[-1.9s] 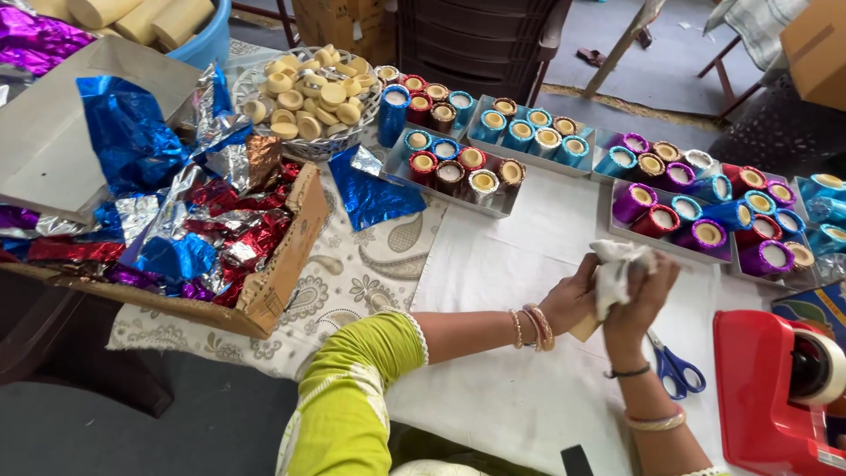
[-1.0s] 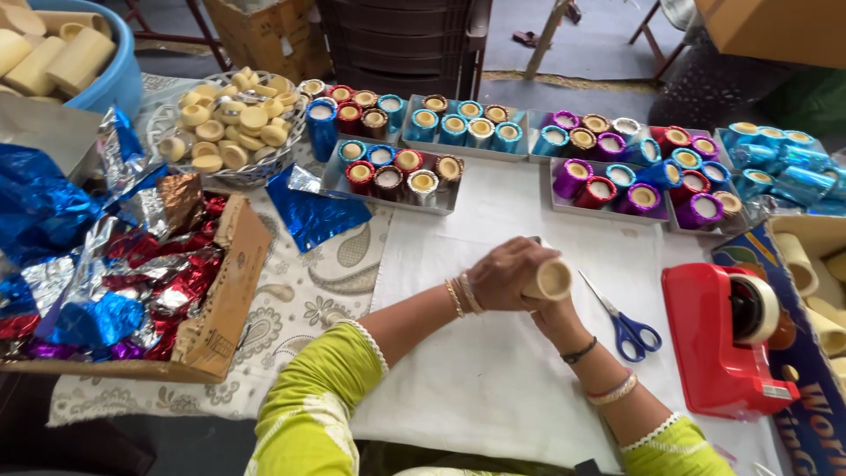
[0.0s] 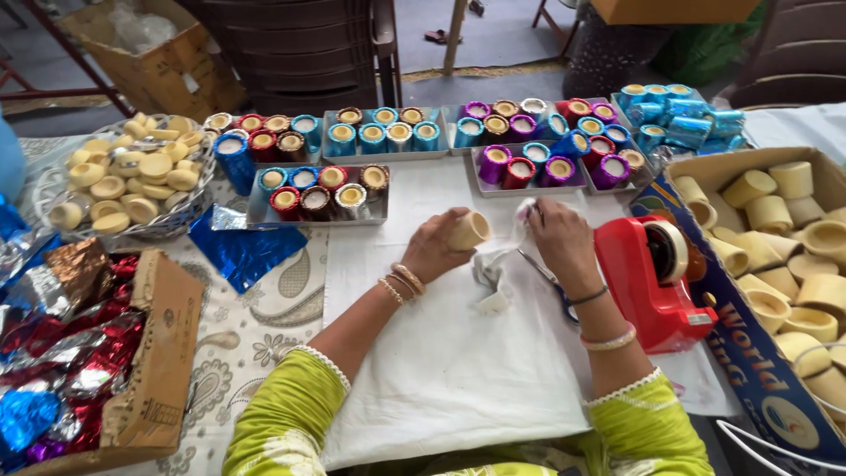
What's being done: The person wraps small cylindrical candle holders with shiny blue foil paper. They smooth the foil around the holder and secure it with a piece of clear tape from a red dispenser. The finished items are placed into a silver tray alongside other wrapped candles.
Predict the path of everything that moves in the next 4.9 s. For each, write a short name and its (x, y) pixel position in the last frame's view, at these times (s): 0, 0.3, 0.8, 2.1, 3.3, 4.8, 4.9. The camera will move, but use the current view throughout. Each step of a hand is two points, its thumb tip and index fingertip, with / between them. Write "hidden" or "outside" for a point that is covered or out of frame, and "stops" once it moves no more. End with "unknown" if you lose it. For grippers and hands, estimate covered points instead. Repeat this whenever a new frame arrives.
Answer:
cream cylindrical candle holder: (467, 231) (460, 224) (465, 242) (474, 231) (462, 242) (533, 209) (542, 208)
blue and silver foil sheet: (245, 247) (245, 247) (245, 247) (245, 247) (245, 247) (436, 226) (445, 244)
small white wiping cloth: (525, 219) (549, 242) stops
crumpled grey-white rag: (492, 280) (495, 278) (492, 237) hidden (597, 220) stops
left hand: (476, 254)/(469, 215) (469, 247)/(461, 206) (461, 256)/(473, 218) (487, 245)/(468, 215) (234, 201)/(239, 194) (417, 202)/(403, 201) (441, 217)/(431, 213)
right hand: (524, 219)/(530, 212) (495, 272)/(486, 246) (485, 251)/(487, 237) (488, 239)/(478, 225) (454, 266)/(459, 227) (520, 211)/(534, 196) (533, 206)/(544, 190)

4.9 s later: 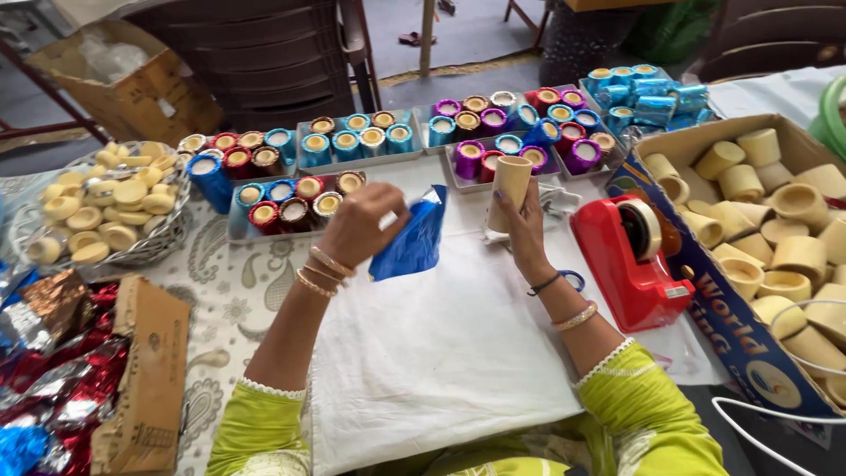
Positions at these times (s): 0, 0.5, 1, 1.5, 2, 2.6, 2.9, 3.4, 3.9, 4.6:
cream cylindrical candle holder: (509, 193) (517, 189) (500, 197) (493, 199) (486, 206) (515, 186) (458, 215) (434, 242) stops
blue and silver foil sheet: (412, 238) (460, 288) (450, 304) (446, 308) (456, 301) (448, 215) (442, 250) (441, 240) (433, 252) (433, 252)
left hand: (407, 212)/(396, 209) (453, 309)/(450, 299) (450, 263)/(462, 244) (442, 271)/(455, 247) (441, 262)/(439, 251) (424, 247)/(424, 243) (414, 272)/(419, 266) (408, 271)/(411, 266) (412, 241)/(409, 230) (415, 250)/(416, 232)
right hand: (499, 192)/(510, 176) (508, 186)/(517, 175) (492, 194)/(499, 183) (485, 198)/(491, 185) (480, 204)/(482, 194) (502, 187)/(514, 177) (450, 233)/(465, 196) (434, 267)/(427, 225) (450, 265)/(443, 229) (434, 299)/(441, 274)

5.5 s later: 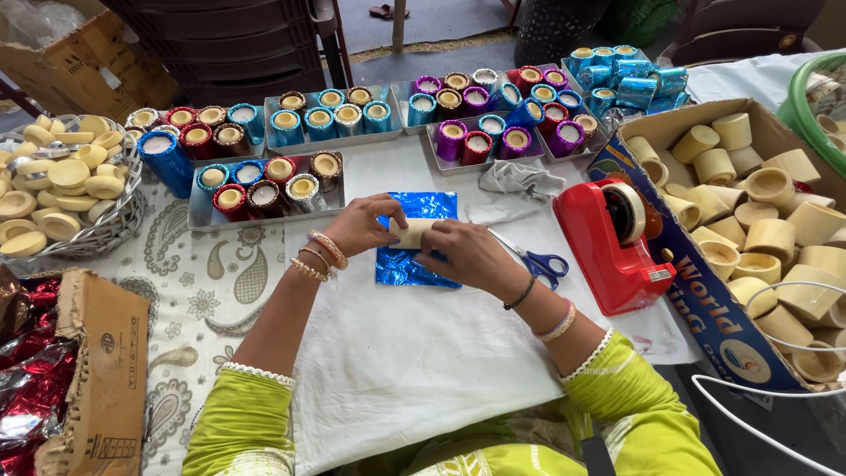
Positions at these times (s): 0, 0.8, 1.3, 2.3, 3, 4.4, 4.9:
cream cylindrical candle holder: (415, 233) (421, 230) (421, 234) (423, 237) (435, 241) (431, 240) (427, 245)
blue and silver foil sheet: (415, 242) (421, 220) (421, 223) (423, 226) (425, 227) (426, 230) (426, 241)
left hand: (395, 239)/(400, 229) (405, 257)/(405, 237) (407, 227)/(398, 222) (404, 232)/(410, 223) (421, 253)/(424, 239) (414, 253)/(417, 236) (416, 253)/(412, 239)
right hand: (423, 262)/(434, 253) (441, 245)/(446, 239) (434, 235)/(445, 223) (441, 222)/(449, 220) (440, 225)/(442, 224) (425, 210)/(428, 197) (427, 233)/(427, 219)

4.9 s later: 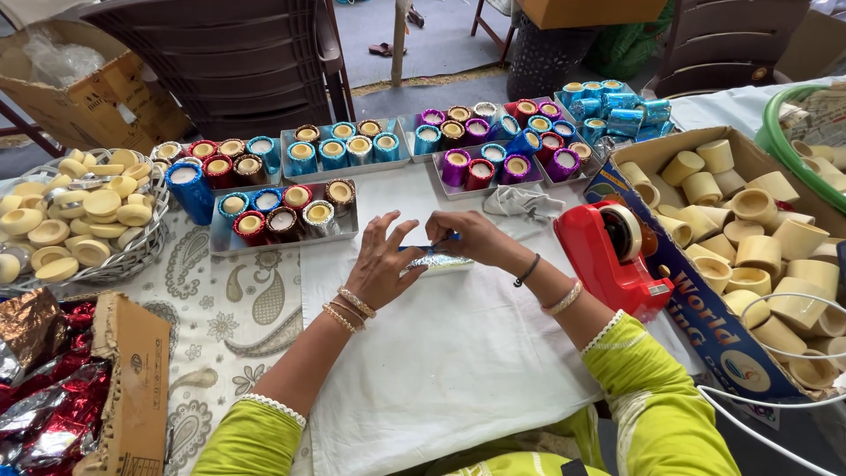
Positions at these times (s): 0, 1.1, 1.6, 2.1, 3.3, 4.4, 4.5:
cream cylindrical candle holder: (435, 262) (430, 260) (428, 258) (428, 256) (424, 246) stops
left hand: (424, 270)/(420, 256) (418, 268)/(411, 260) (418, 269)/(410, 263) (417, 269)/(412, 261) (404, 267)/(407, 245) stops
right hand: (435, 250)/(435, 236) (434, 263)/(433, 255) (448, 269)/(442, 255) (446, 269)/(439, 258) (459, 244)/(458, 237) (575, 273)/(578, 262) (547, 270)/(548, 258)

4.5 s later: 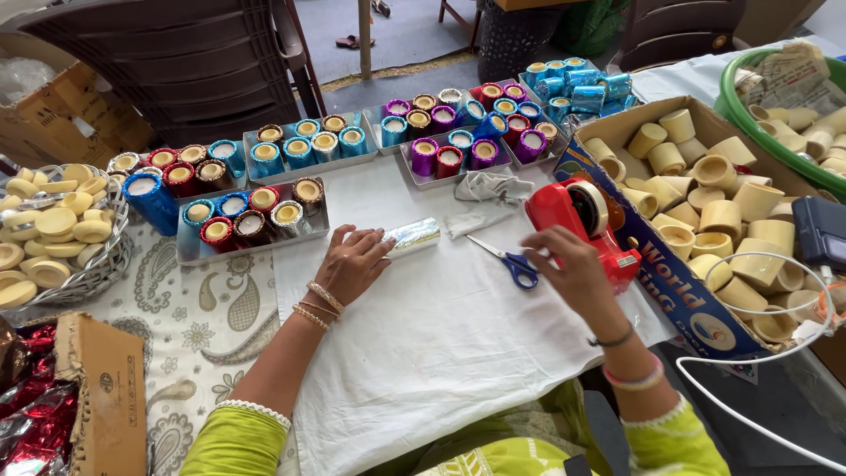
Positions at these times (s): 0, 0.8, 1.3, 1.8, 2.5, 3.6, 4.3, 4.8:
left hand: (387, 262)/(393, 241) (387, 261)/(395, 242) (389, 262)/(391, 233) (389, 252)/(386, 236) (390, 250)/(377, 226) (390, 256)/(398, 230) stops
right hand: (524, 254)/(524, 242) (401, 238)/(394, 227) (403, 231)/(401, 223) (413, 236)/(400, 229) (417, 240)/(397, 232) (428, 238)/(423, 233) (621, 219)/(627, 218) (617, 246)/(626, 243)

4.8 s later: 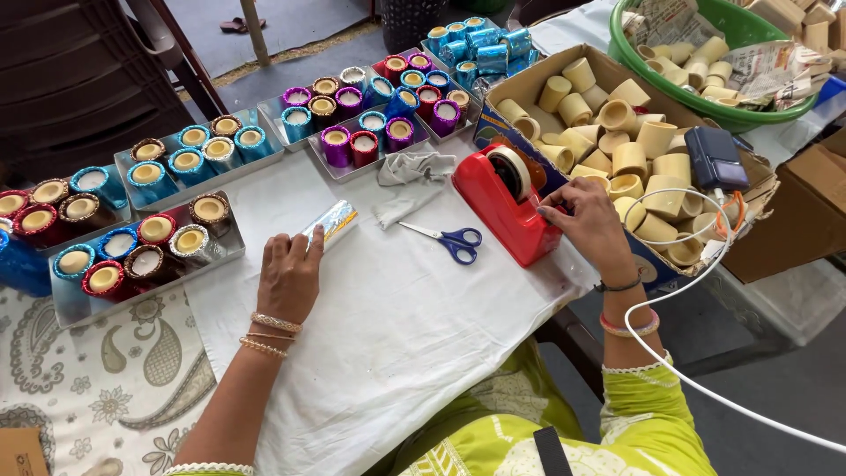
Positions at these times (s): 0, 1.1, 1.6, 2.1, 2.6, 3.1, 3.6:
piece of clear tape: hidden (556, 218) (535, 251) (365, 217) (343, 215) hidden hidden
right hand: (540, 210)/(548, 206) (558, 221)/(577, 209) (538, 245)/(557, 241) (363, 217)/(370, 200) (342, 212)/(349, 197) (356, 208)/(357, 198) (374, 193)/(371, 178)

